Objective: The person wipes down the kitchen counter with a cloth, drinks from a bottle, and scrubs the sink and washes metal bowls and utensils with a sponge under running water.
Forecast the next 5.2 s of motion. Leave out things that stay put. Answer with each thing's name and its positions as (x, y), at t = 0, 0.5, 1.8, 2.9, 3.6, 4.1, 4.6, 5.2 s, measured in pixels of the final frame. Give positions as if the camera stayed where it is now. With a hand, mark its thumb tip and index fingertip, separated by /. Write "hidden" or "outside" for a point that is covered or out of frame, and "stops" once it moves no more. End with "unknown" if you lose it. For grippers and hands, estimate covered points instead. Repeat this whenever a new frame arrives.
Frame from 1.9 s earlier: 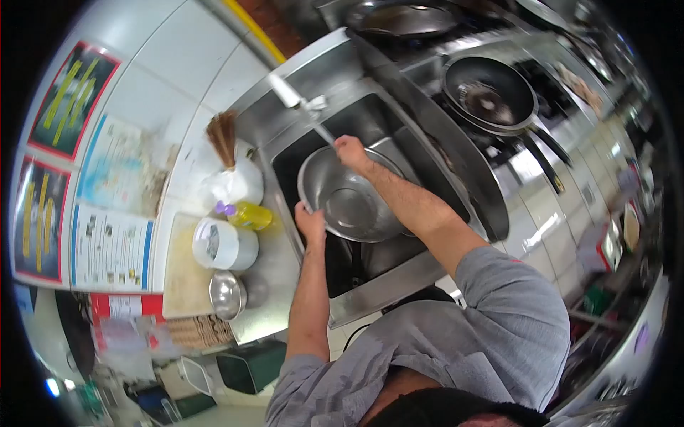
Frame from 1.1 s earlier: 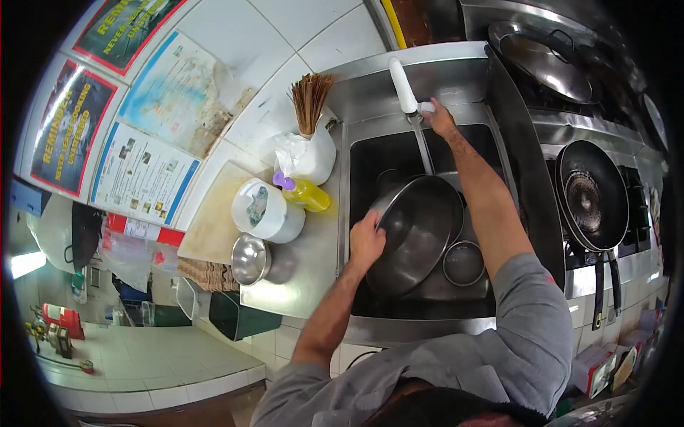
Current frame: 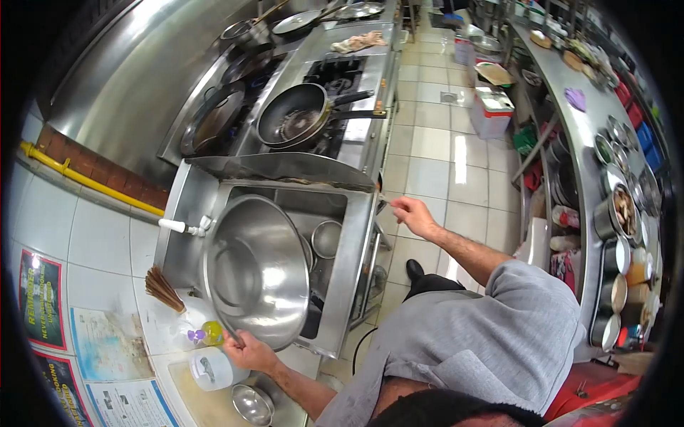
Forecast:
large steel mixing bowl: (256, 272) (340, 157) (456, 37) (451, 21) (449, 21) (464, 23) (477, 26) (485, 34)
left hand: (237, 332)/(240, 342) (272, 287)/(270, 302) (428, 41)/(429, 39) (430, 20)/(429, 17) (437, 16)/(436, 14) (447, 15)/(445, 15) (467, 22)/(466, 22) (475, 37)/(474, 38)
right hand: (394, 212)/(390, 207) (479, 202)/(475, 199) (523, 110)/(522, 110) (532, 56)/(535, 52) (529, 52)/(535, 47) (526, 45)/(533, 41) stops

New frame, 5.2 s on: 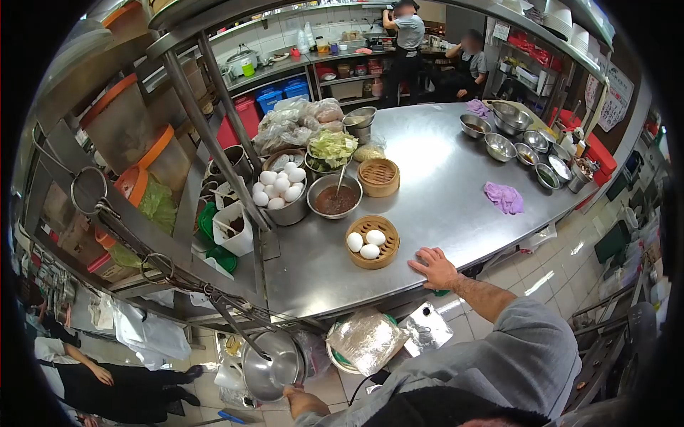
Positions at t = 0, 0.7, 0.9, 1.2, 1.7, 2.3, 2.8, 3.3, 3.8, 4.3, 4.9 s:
purple cloth: (503, 197) (503, 197) (503, 197) (503, 197) (505, 204) (495, 208) (457, 167) (456, 165) (452, 166) (451, 166) (477, 234)
black metal bottle: hidden hidden hidden hidden hidden hidden hidden hidden hidden (454, 292) (540, 258)
left hand: (296, 387)/(295, 387) (328, 354)/(330, 355) (392, 329)/(390, 327) (613, 316)/(608, 310) (630, 329)/(631, 328) (551, 270)/(548, 267) (443, 284)/(434, 280) (441, 280)/(434, 278) (442, 279)/(433, 277) (468, 289)/(452, 295) (540, 251)/(534, 245)
right hand: (428, 284)/(411, 263) (432, 284)/(417, 265) (429, 282)/(418, 263) (460, 249)/(457, 234) (505, 221)/(506, 209) (502, 228)/(497, 215) (460, 185)/(455, 171) (459, 183)/(452, 171) (457, 184)/(450, 171) (456, 182)/(450, 171) (493, 249)/(485, 242)

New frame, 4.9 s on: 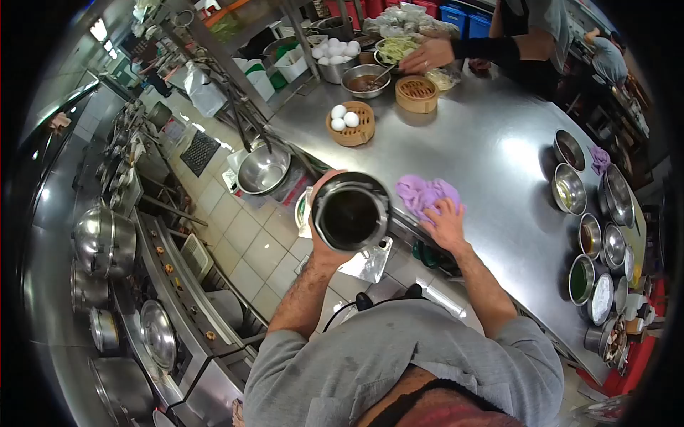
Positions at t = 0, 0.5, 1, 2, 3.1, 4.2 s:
purple cloth: (429, 197) hidden hidden hidden hidden (443, 202)
black metal bottle: (351, 211) (381, 324) (350, 375) outside (218, 359) (351, 247)
left hand: (373, 219)/(348, 184) (363, 250)/(320, 197) (330, 259)/(220, 232) unknown
right hand: (424, 224)/(426, 212) (445, 237)/(450, 227) (445, 239)/(450, 228) (445, 238)/(450, 229) (445, 236)/(450, 226) (435, 239)/(442, 214)

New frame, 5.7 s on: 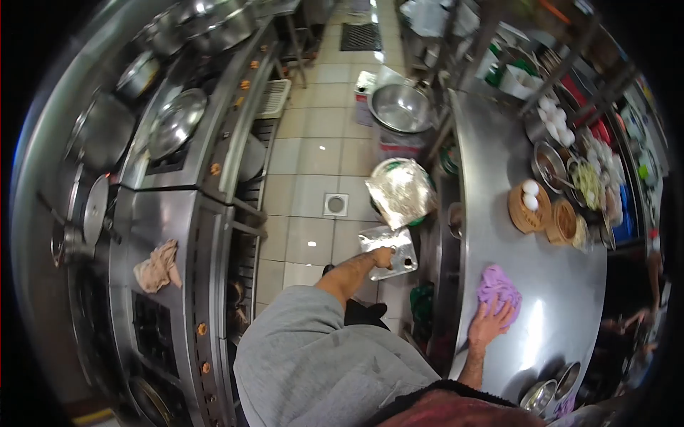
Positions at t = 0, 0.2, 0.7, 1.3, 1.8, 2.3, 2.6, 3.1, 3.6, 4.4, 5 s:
purple cloth: (498, 296) (501, 293) (475, 289) hidden hidden hidden hidden hidden hidden hidden hidden
orange stove knob: (238, 101) (238, 101) (238, 101) hidden hidden (226, 141) (229, 139) stops
left hand: (391, 271)/(393, 251) (330, 233)/(328, 215) (187, 222)/(179, 216) (161, 252)/(153, 259) stops
right hand: (481, 305)/(496, 295) (489, 300)/(504, 293) (363, 193)/(367, 178) (273, 194)/(272, 188) (240, 143)/(242, 143) (222, 138)/(227, 134) (225, 135)/(229, 131) (226, 136)/(228, 131) (226, 134)/(227, 132) (226, 139)/(229, 132) (230, 141)/(228, 132)

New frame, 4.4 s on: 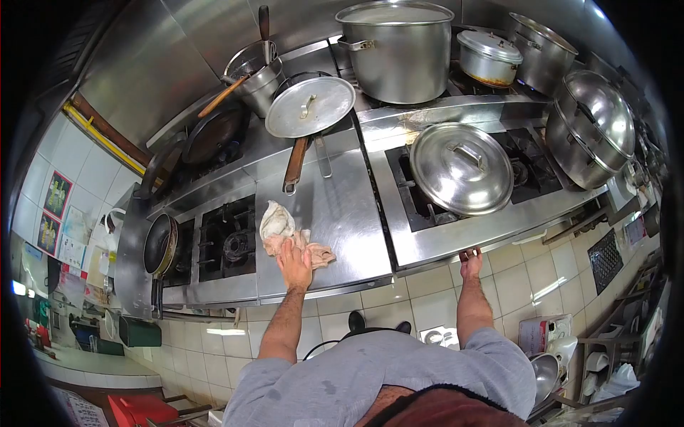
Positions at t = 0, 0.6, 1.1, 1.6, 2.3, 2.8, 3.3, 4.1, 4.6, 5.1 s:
right hand: (467, 249)/(475, 245) (466, 254)/(476, 244) (466, 253)/(476, 244) (467, 252)/(476, 244) (468, 250)/(477, 244) (468, 249)/(476, 244) (453, 275)/(459, 266) (332, 325)/(336, 320) (236, 345)/(238, 341) (158, 354)/(161, 354)

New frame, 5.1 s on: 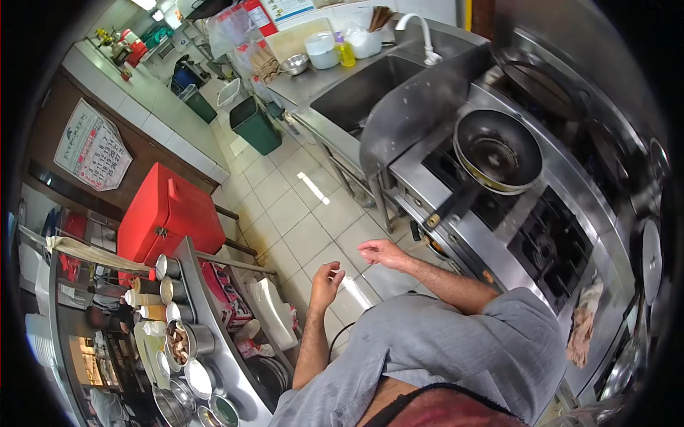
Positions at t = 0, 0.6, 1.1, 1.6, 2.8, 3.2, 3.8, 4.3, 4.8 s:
small steel bowl: hidden (391, 153) (391, 153) (385, 143) (380, 91) (380, 91) (380, 91) hidden hidden
left hand: (344, 272)/(339, 265) (276, 204)/(275, 199) (284, 146)/(285, 143) (297, 91)/(298, 89) (249, 35)/(248, 33) (198, 36)/(203, 29) (210, 30)/(217, 26) (286, 74)/(288, 71) (289, 47)/(290, 45)
right hand: (363, 253)/(359, 249) (304, 177)/(304, 177) (383, 123)/(389, 122) (404, 145)/(407, 146) (286, 14)/(285, 11) (234, 19)/(231, 15) (242, 14)/(240, 9) (313, 45)/(308, 42) (310, 40)/(316, 34)

